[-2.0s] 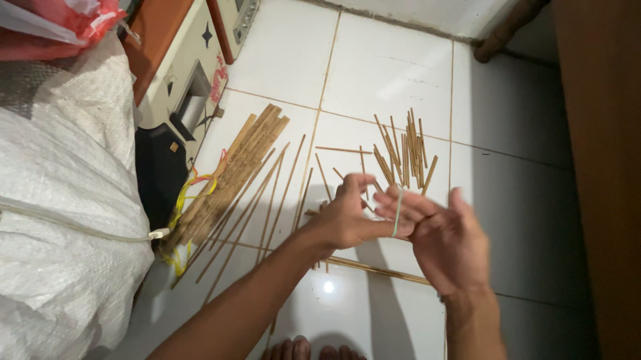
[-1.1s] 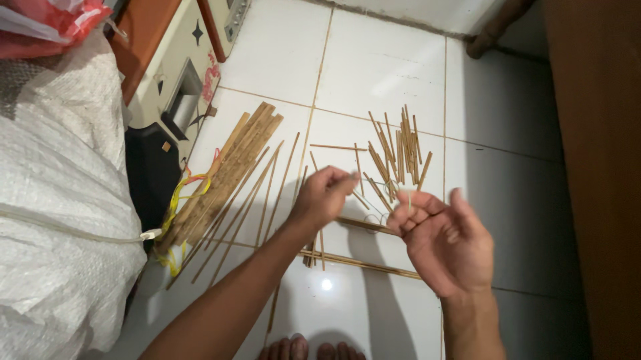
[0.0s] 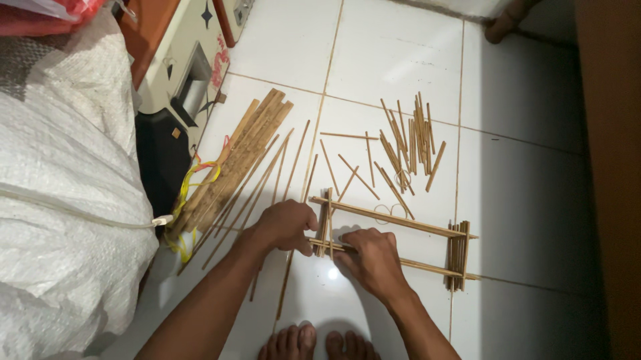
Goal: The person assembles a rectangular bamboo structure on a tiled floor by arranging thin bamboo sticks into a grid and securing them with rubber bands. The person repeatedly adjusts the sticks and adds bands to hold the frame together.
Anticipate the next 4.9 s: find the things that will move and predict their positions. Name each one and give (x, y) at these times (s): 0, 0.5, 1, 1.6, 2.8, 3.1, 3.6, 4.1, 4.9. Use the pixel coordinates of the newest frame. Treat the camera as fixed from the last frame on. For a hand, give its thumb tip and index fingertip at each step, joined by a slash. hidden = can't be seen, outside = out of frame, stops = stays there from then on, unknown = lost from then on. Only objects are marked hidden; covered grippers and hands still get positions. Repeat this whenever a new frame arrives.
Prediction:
left hand: (306, 255)/(311, 230) (314, 252)/(310, 243) (319, 250)/(310, 243) (317, 256)/(308, 242) (328, 236)/(311, 213) (336, 232)/(327, 226) (336, 239)/(325, 232) (335, 245)/(322, 229) (337, 242)/(331, 241)
right hand: (338, 257)/(343, 245) (328, 251)/(332, 246) (325, 257)/(330, 244) (324, 250)/(327, 246) (333, 249)/(337, 247) (337, 252)/(340, 247) (339, 253)/(345, 248) (350, 272)/(354, 256) (326, 257)/(334, 264)

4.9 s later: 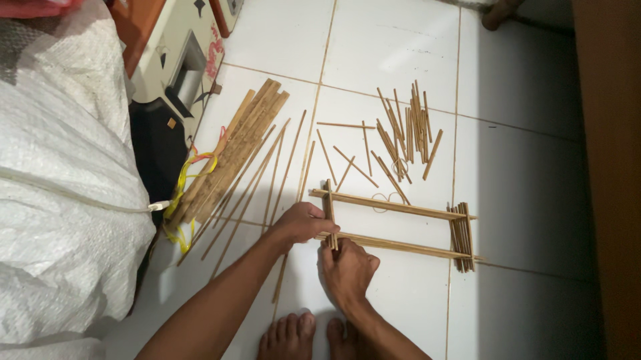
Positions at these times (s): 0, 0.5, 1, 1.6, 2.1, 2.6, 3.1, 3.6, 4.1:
rectangular bamboo stick frame: (396, 227) (401, 223) (411, 217) (416, 201) (406, 182) stops
pale green rubber band: hidden hidden (355, 243) (369, 234) (383, 226) (374, 213) stops
left hand: (336, 230)/(329, 230) (345, 220)/(335, 225) (352, 208)/(348, 216) (360, 204)/(361, 213) (358, 195)/(359, 201) (369, 202)/(369, 205) (373, 204)/(370, 210) stops
right hand: (325, 245)/(333, 252) (332, 243)/(341, 253) (343, 240)/(351, 246) (340, 235)/(373, 226) (373, 237)/(400, 209) (352, 229)/(391, 205) (359, 225)/(390, 202) (362, 225)/(393, 201) (365, 224)/(391, 204)

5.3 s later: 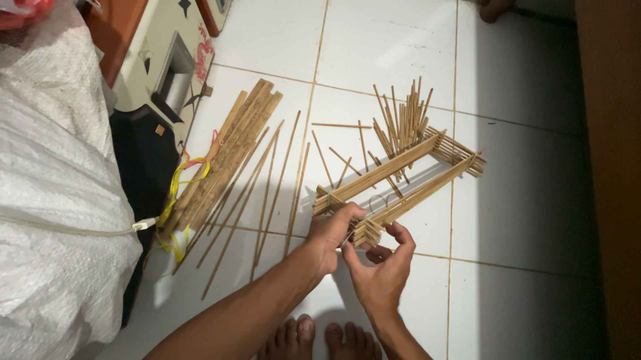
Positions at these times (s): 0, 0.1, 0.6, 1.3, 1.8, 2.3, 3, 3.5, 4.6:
rectangular bamboo stick frame: (401, 184) (400, 183) (401, 183) (382, 192) (384, 190) (386, 199) (391, 208) (383, 205) (382, 201)
left hand: (361, 211)/(360, 214) (360, 212)/(359, 214) (364, 213)/(364, 218) (341, 216)/(317, 216) (332, 217)/(314, 205) (321, 192)/(316, 182) (321, 204)/(316, 180) (322, 200)/(306, 176) (324, 201)/(308, 174)
right hand: (347, 245)/(394, 225) (346, 243)/(394, 223) (352, 244)/(387, 228) (394, 227)/(413, 215) (408, 193)/(413, 200) (406, 209)/(407, 206) (455, 210)/(465, 201) (449, 217)/(449, 209) (445, 218)/(445, 214)

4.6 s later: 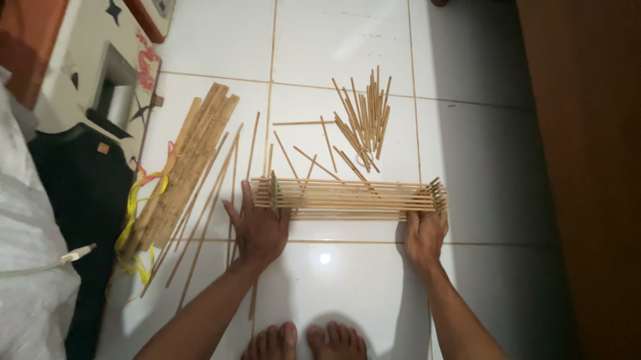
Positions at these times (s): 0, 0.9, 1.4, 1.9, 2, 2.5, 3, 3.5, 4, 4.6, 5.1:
rectangular bamboo stick frame: (350, 199) (355, 201) (356, 199) (354, 201) (356, 203) (353, 197) (345, 194) (355, 180) (379, 147) (355, 170) (340, 169)
bunch of long thin bamboo sticks: (216, 210) (216, 210) (223, 199) (199, 205) (200, 207) (194, 221) stops
left hand: (289, 206)/(271, 179) (301, 200)/(280, 207) (283, 205)/(277, 199) (227, 183)/(232, 175) (230, 176)/(228, 168) (289, 199)/(282, 201) (275, 199)/(270, 195) (284, 193)/(284, 203) (297, 192)/(304, 194) (317, 218)/(316, 222) (338, 255)/(326, 209)
right hand: (413, 209)/(414, 205) (418, 204)/(423, 214) (420, 199)/(424, 204) (419, 199)/(422, 206) (420, 199)/(424, 206) (416, 203)/(422, 206) (408, 205)/(409, 203) (433, 193)/(471, 174) (463, 152)/(511, 115) (402, 208)/(448, 118) (377, 214)/(415, 131)

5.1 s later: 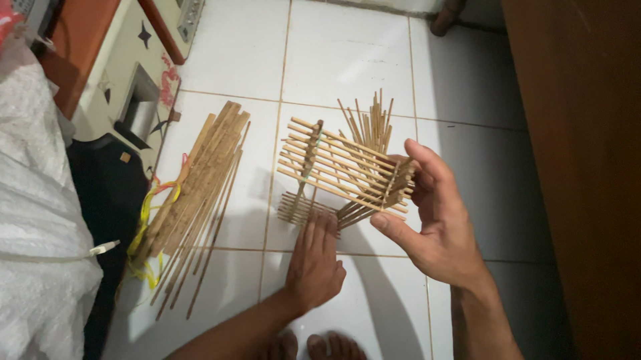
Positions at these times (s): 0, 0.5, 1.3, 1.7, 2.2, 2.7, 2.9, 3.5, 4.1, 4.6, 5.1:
rectangular bamboo stick frame: (343, 180) (335, 182) (330, 172) (331, 169) (349, 166) (357, 171) (356, 174) (326, 168) (323, 171) (330, 169) (330, 171)
left hand: (340, 264)/(329, 219) (335, 257)/(323, 204) (336, 236)/(326, 219) (319, 184)/(295, 152) (311, 181)/(316, 150) (320, 182)/(315, 154) (321, 189)/(324, 161) (315, 183)/(343, 132) (339, 182)/(336, 141) (330, 180)/(324, 166) (335, 179)/(324, 161)
right hand: (376, 221)/(411, 145) (369, 216)/(398, 141) (381, 190)/(386, 144) (383, 170)/(383, 128) (381, 178)/(472, 94) (357, 186)/(436, 111) (358, 182)/(442, 113) (267, 210)/(344, 110) (276, 216)/(342, 120) (304, 162)/(327, 128) (312, 161)/(323, 126)

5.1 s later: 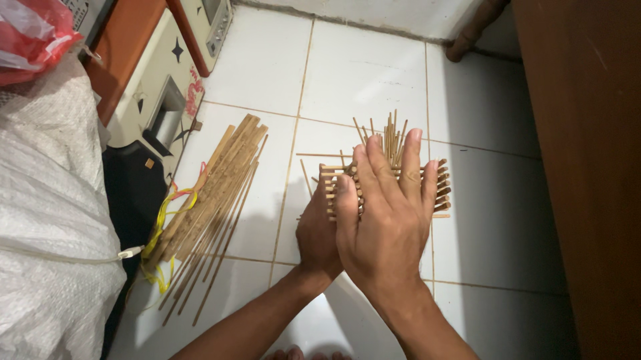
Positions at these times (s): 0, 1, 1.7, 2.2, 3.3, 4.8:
rectangular bamboo stick frame: (361, 192) (373, 193) (375, 194) (377, 195) (379, 195) (374, 201)
left hand: (363, 199)/(352, 180) (346, 189)/(327, 148) (350, 190)/(330, 149) (287, 153)/(314, 114) (296, 123)/(313, 91) (321, 115)/(375, 156)
right hand: (348, 183)/(360, 150) (400, 179)/(441, 146) (421, 166)/(439, 137) (428, 164)/(432, 141) (516, 197)/(431, 146) (487, 180)/(422, 152)

